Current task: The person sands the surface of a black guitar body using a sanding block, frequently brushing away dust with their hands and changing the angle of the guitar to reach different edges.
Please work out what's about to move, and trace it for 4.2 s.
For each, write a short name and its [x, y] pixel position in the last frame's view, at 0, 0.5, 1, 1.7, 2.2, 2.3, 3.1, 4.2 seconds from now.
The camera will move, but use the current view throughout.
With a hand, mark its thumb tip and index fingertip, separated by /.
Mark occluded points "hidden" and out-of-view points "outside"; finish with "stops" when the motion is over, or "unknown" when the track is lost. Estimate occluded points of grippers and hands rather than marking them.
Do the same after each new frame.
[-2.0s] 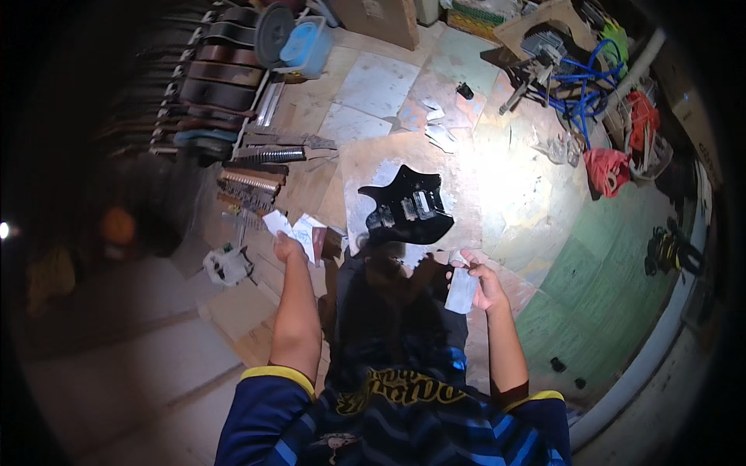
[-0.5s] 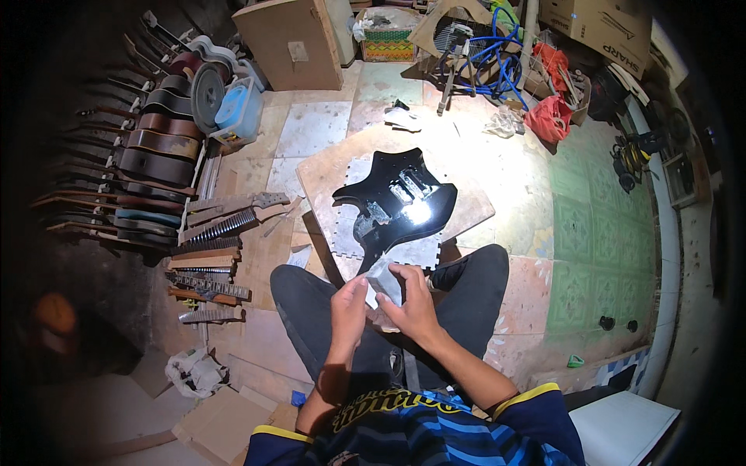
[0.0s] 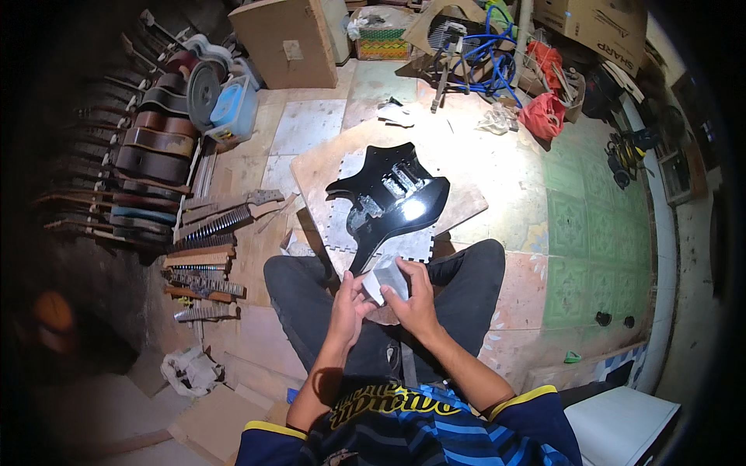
grey sanding block: [392, 281] [381, 285] [361, 285] [398, 255] [437, 202] [433, 192] [401, 226] [409, 218]
red and white sandpaper piece: [374, 288] [371, 287] [356, 286] [395, 248] [431, 204] [427, 193] hidden hidden
left hand: [357, 276]/[375, 271] [367, 285]/[359, 281] [347, 276]/[346, 270] [372, 258]/[354, 239] [395, 263]/[372, 251] [387, 225]/[363, 212] [377, 198]/[374, 171] [377, 200]/[377, 172]
right hand: [384, 290]/[398, 262] [375, 293]/[384, 266] [350, 293]/[360, 269] [409, 245]/[394, 241] [433, 210]/[444, 188] [434, 202]/[438, 180] [401, 241]/[390, 222] [409, 231]/[402, 211]

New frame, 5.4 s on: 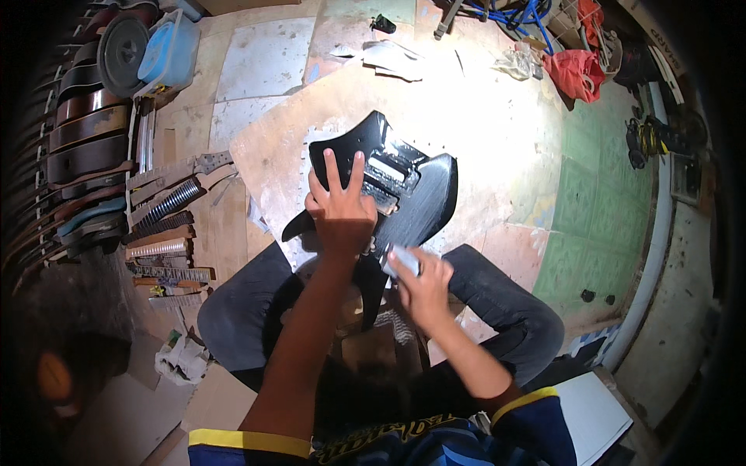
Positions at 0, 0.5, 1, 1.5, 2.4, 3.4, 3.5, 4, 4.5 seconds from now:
grey sanding block: [401, 261] [441, 176] [439, 175] [385, 265] [407, 233] [431, 189] [392, 257] [411, 220] [438, 173]
right hand: [401, 277]/[386, 259] [440, 194]/[440, 168] [435, 197]/[434, 173] [381, 285]/[370, 268] [411, 247]/[396, 230] [423, 212]/[421, 190] [394, 276]/[379, 260] [412, 238]/[399, 218] [437, 192]/[435, 165]

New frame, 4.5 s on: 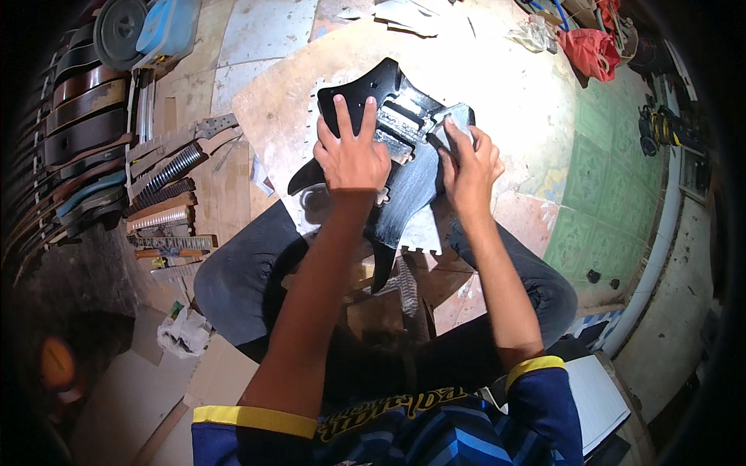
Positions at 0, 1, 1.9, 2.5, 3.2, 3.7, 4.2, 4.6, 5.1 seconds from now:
grey sanding block: [451, 132] [417, 216] [444, 153] [440, 160] [459, 111] [429, 183] [423, 211] [433, 203] [460, 147]
left hand: [371, 144]/[372, 101] [389, 148]/[383, 105] [376, 149]/[371, 105] [377, 149]/[372, 104] [378, 144]/[375, 101] [367, 146]/[366, 103] stops
right hand: [450, 151]/[449, 123] [417, 236]/[406, 212] [447, 171]/[437, 146] [433, 176]/[432, 151] [462, 126]/[463, 97] [425, 199]/[418, 176] [424, 234]/[412, 207] [436, 215]/[427, 188] [457, 166]/[454, 136]

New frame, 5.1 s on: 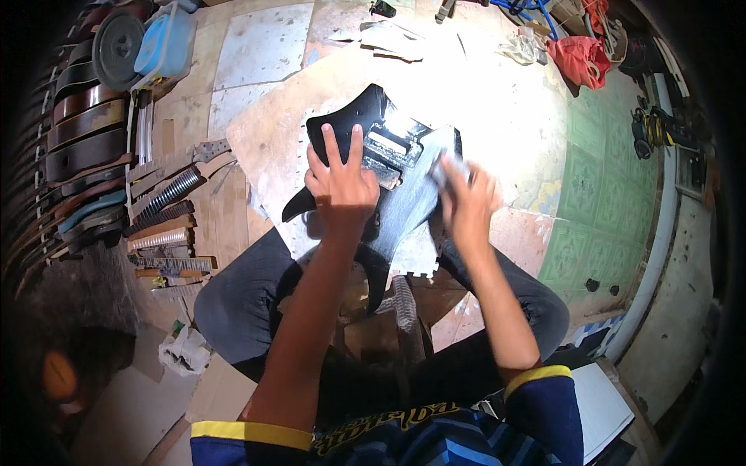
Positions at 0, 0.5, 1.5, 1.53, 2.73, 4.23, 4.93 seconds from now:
grey sanding block: [449, 171] [449, 138] [431, 173] [439, 143] [445, 120] [543, 194] [558, 200]
red and white sandpaper piece: hidden hidden hidden hidden hidden [535, 185] [554, 190]
left hand: [360, 171]/[356, 131] [362, 170]/[360, 128] [361, 172]/[357, 130] [361, 172]/[358, 130] [361, 172]/[358, 128] [415, 220]/[407, 174] [403, 260]/[422, 218]
right hand: [447, 190]/[443, 162] [442, 168]/[442, 142] [429, 183]/[425, 157] [437, 165]/[436, 138] [444, 139]/[446, 110] [536, 204]/[546, 173] [556, 207]/[562, 177]

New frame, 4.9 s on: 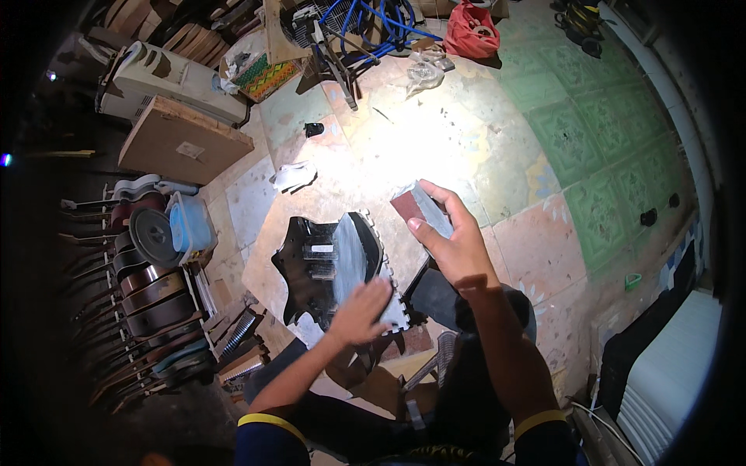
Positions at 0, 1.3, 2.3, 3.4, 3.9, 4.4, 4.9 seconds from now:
black guitar body: [330, 268] [340, 266] [330, 271] [338, 301] [358, 310] [358, 316] [363, 303]
grey sanding block: [421, 211] [420, 291] [408, 289] [400, 228] [371, 201] [360, 271] [379, 200]
red and white sandpaper piece: [408, 209] [419, 278] [402, 284] [396, 221] [364, 197] hidden hidden
left hand: [391, 323]/[389, 284] [319, 302]/[311, 267] [325, 286]/[298, 252] [329, 310]/[293, 308] [358, 331]/[330, 328] [332, 296]/[320, 290] [338, 293]/[325, 288]
right hand: [411, 222]/[420, 187] [420, 281]/[413, 274] [405, 291]/[398, 276] [393, 227]/[404, 210] [362, 204]/[368, 179] [371, 282]/[346, 269] [384, 210]/[376, 193]

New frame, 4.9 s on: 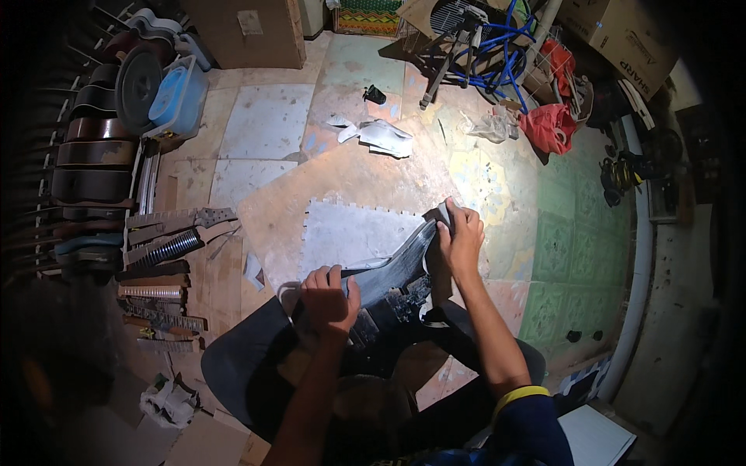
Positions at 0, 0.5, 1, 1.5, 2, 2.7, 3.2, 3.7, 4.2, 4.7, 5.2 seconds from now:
grey sanding block: [441, 217] [394, 270] [381, 282] [430, 217] [404, 258] [418, 234] [373, 296] [422, 228] [418, 241] [384, 287] [425, 229]
left hand: [350, 281]/[338, 268] [339, 281]/[329, 270] stops
right hand: [438, 228]/[442, 209] [391, 286]/[388, 260] [386, 291]/[377, 269] [426, 229]/[431, 206] [399, 273]/[397, 252] [414, 249]/[420, 227] [378, 311]/[367, 296] [424, 244]/[422, 222] [410, 256]/[413, 234] [383, 305]/[371, 287] [411, 253]/[410, 230]

